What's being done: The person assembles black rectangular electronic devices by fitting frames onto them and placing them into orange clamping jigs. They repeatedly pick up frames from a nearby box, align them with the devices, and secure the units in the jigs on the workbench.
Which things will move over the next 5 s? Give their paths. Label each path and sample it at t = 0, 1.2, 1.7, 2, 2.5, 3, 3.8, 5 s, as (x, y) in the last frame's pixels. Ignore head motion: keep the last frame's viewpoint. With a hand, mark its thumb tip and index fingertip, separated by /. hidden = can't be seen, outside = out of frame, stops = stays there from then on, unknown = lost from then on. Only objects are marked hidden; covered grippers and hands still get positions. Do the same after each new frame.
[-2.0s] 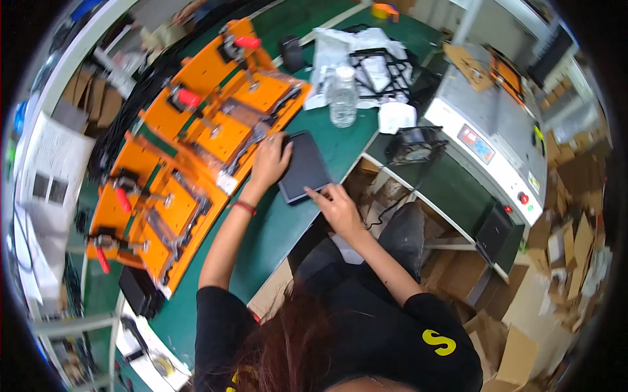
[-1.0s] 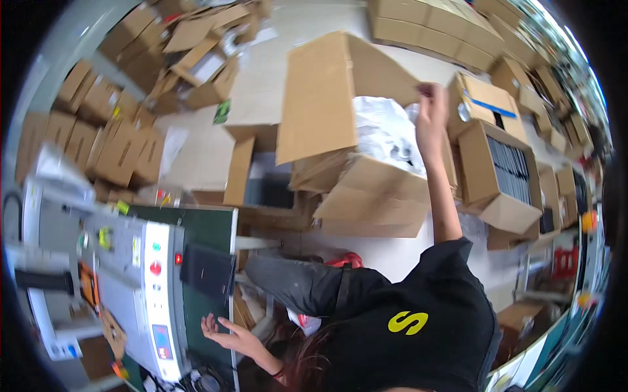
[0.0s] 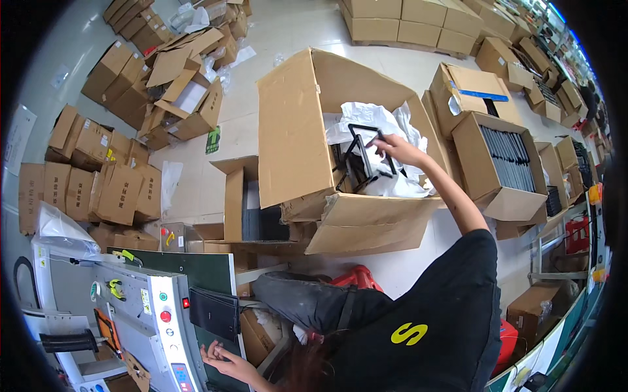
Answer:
black rectangular plastic frame: (371, 153) outside (217, 359) (221, 353) (207, 349) (216, 345) (230, 344) (220, 333)
left hand: (216, 350)/(203, 345) outside (219, 386)/(211, 368) (229, 363)/(228, 359) (225, 362)/(227, 362) (227, 362)/(228, 362) (230, 359)/(227, 361) (128, 343)/(131, 366)
right hand: (373, 144)/(372, 149) outside (236, 351)/(235, 353) (236, 349)/(234, 351) (230, 337)/(226, 338) (238, 332)/(233, 333) (239, 335)/(235, 336) (239, 315)/(235, 317)

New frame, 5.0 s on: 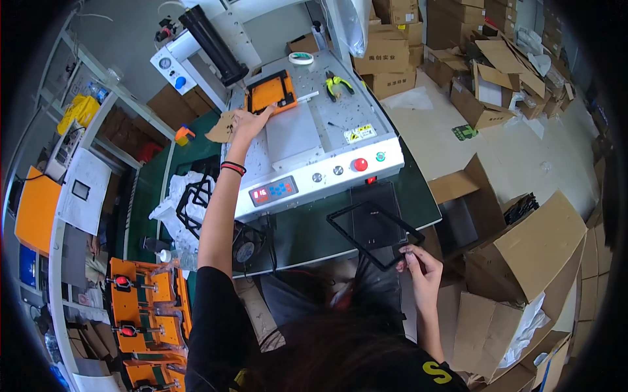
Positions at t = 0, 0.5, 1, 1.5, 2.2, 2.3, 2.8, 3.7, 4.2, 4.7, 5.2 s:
black rectangular plastic frame: (376, 235) (377, 240) (369, 250) (360, 241) (349, 254) (352, 251) (245, 114) (229, 138) stops
black rectangular plastic frame: (270, 93) (270, 96) (273, 97) (273, 100) (267, 110) (267, 109) (217, 152) (183, 253) (222, 245) (283, 271) (302, 295)
left hand: (275, 107)/(239, 113) (280, 96)/(242, 104) (289, 95)/(238, 95) (294, 99)/(238, 95) (299, 98)/(242, 97) (300, 96)/(243, 97) (242, 162)/(192, 141) (211, 285)/(166, 258) (255, 285)/(200, 237) (317, 316)/(256, 255) (258, 279)/(343, 288)
right hand: (407, 254)/(400, 249) (402, 261)/(397, 255) (395, 272)/(391, 266) (385, 275)/(382, 268) (407, 270)/(404, 263) (415, 267)/(410, 259) (312, 111)/(311, 107) (362, 158)/(368, 136) (395, 175)/(391, 156) (334, 302)/(307, 203) (350, 290)/(293, 225)

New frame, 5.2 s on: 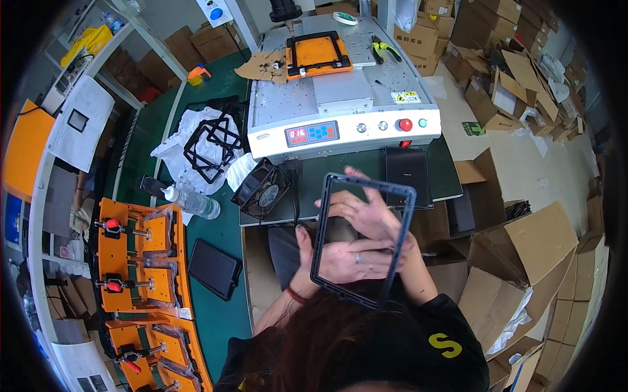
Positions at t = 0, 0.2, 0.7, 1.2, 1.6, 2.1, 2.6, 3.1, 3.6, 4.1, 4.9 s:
black rectangular plastic frame: (362, 240) (362, 257) (328, 252) (312, 242) (306, 233) (310, 217) (316, 197) (323, 195) (327, 198) (325, 198) (323, 202)
black tablet back panel: (407, 176) (407, 176) (407, 176) (409, 179) (407, 180) (426, 175) (349, 188) (331, 194) (335, 195) (331, 198) (324, 200)
left hand: (293, 224)/(382, 242) (298, 233)/(398, 241) (265, 251)/(356, 213) (253, 243)/(333, 198) (254, 232)/(320, 193) (266, 222)/(314, 175) (291, 218)/(322, 167) (283, 215)/(327, 153) (287, 217)/(325, 177) (280, 215)/(327, 162) (275, 216)/(328, 156)
right hand: (415, 237)/(347, 166) (410, 244)/(360, 191) (387, 203)/(419, 184) (403, 202)/(434, 176) (396, 207)/(427, 182) (438, 204)/(434, 181) (362, 250)/(364, 203) (343, 252)/(345, 209) (344, 252)/(352, 209) (343, 254)/(347, 212) (336, 255)/(340, 214)

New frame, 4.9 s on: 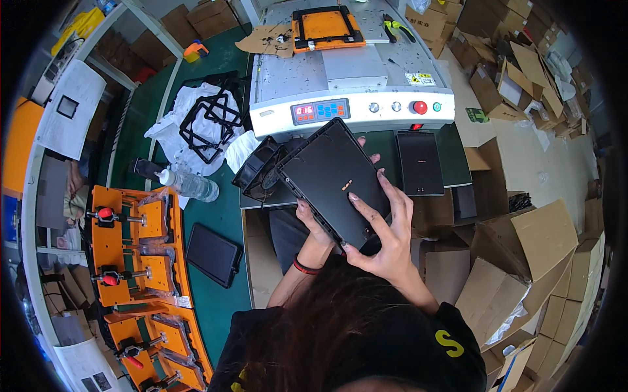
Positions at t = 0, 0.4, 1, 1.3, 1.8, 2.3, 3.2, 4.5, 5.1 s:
black rectangular plastic frame: (335, 186) (332, 191) (293, 275) (240, 315) (213, 310) (218, 307) (229, 309) stops
black tablet back panel: (338, 185) (333, 191) (293, 275) (240, 315) (213, 310) (218, 307) (229, 309) stops
black framed tablet shell: hidden hidden (184, 338) (184, 338) (184, 338) (184, 338) (184, 338) (185, 338) (199, 285)
red-handled toggle clamp: (132, 355) (132, 355) (132, 355) (132, 355) (132, 355) (125, 348) (118, 353) stops
left hand: (284, 202)/(340, 136) (282, 199)/(343, 146) (254, 296)/(265, 257) (219, 342)/(218, 305) (194, 341)/(193, 318) (97, 340)/(90, 348) (198, 360)/(192, 356) (169, 365)/(168, 346) (179, 379)/(175, 368)
right hand: (346, 244)/(353, 200) (343, 239)/(341, 201) (288, 293)/(255, 292) (239, 331)/(214, 330) (228, 310)/(221, 307) (232, 312)/(227, 311) (245, 318)/(236, 311) (194, 327)/(186, 328) (238, 281)/(227, 281)

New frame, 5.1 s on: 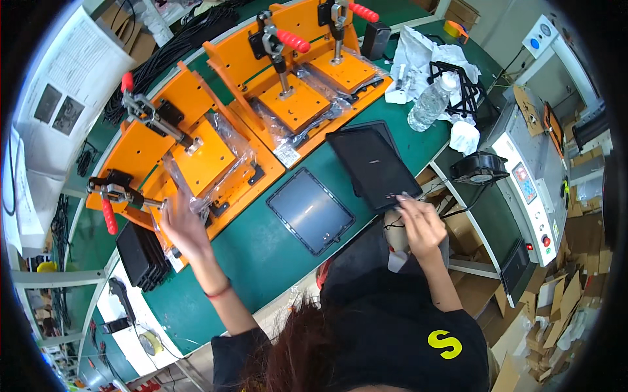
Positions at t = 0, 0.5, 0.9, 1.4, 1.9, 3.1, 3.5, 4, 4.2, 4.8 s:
black rectangular plastic frame: (310, 211) (310, 211) (310, 211) (310, 211) (319, 229) (226, 181) (224, 184) (224, 184) (224, 184) hidden
black tablet back panel: (310, 211) (310, 211) (310, 211) (310, 211) (319, 229) (226, 181) (224, 184) (224, 184) (224, 184) hidden
black framed tablet shell: (374, 169) (373, 156) stops
red-handled toggle clamp: (142, 105) (142, 105) (142, 105) (142, 105) (142, 105) (142, 105) (142, 105) (170, 149) (158, 154) (158, 154)
left hand: (164, 215)/(171, 197) (294, 142)/(294, 127) (279, 239)/(268, 229) (249, 227)/(238, 221) (182, 219)/(175, 212) (170, 195)/(194, 175) (107, 124)/(106, 115) (182, 71)/(186, 77) (181, 100)/(189, 85) (468, 224)/(467, 220)
right hand: (404, 207)/(403, 196) (393, 195)/(393, 185) (393, 190)/(392, 179) (371, 221)/(367, 203) (352, 262)/(346, 249) (240, 196)/(237, 190) (251, 207)/(243, 199) (283, 230)/(273, 228) (294, 240)/(283, 237) (501, 314)/(512, 302)

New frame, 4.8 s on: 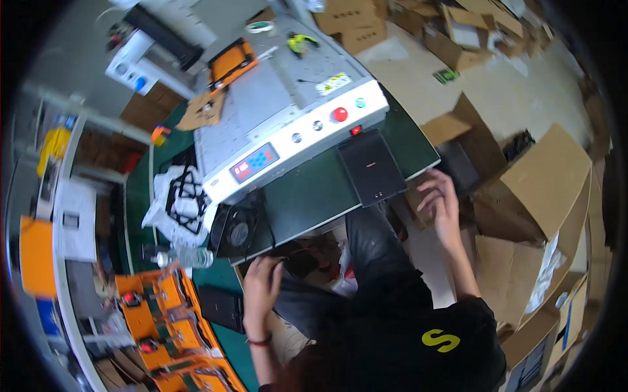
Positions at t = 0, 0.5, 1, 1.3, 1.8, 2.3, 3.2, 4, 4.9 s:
black rectangular plastic frame: (233, 62) (233, 62) (233, 62) (233, 62) (233, 62) (233, 62) (233, 62) (229, 79) (187, 255)
black rectangular plastic frame: hidden hidden hidden hidden (580, 254) (497, 221) (366, 182) (324, 67) (243, 98)
left hand: (279, 267)/(276, 266) (329, 189)/(329, 186) (316, 184)/(313, 182) (314, 184)/(310, 181) (322, 182)/(323, 182) (443, 239)/(431, 184) (237, 109)/(220, 108) (242, 66)/(211, 86) (202, 286)/(167, 257)
right hand: (434, 200)/(424, 177) (543, 224)/(547, 215) (497, 225)/(497, 217) (502, 226)/(504, 215) (596, 275)/(597, 262) (504, 252)/(513, 201) (401, 229)/(397, 213) (343, 96)/(343, 90) (248, 116)/(254, 96)

